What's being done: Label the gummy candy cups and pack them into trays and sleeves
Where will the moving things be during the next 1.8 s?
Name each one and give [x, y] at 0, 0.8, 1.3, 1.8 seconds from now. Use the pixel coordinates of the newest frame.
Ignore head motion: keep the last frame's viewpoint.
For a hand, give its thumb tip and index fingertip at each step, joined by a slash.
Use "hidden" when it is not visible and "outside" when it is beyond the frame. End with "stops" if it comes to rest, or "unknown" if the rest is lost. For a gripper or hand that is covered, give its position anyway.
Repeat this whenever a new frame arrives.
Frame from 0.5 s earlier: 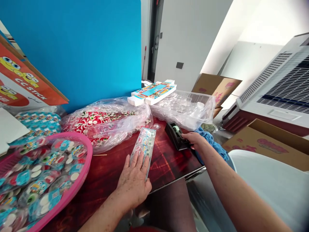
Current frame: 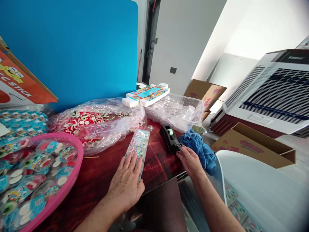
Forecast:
small piece of clear tape: [178, 148] [154, 166] [142, 162] [140, 164]
left hand: [139, 180]/[141, 159] [139, 180]/[141, 165] [138, 179]/[140, 159] [139, 180]/[141, 167]
right hand: [181, 146]/[181, 149] [155, 167]/[159, 170] [142, 165]/[144, 167] [140, 167]/[144, 165]

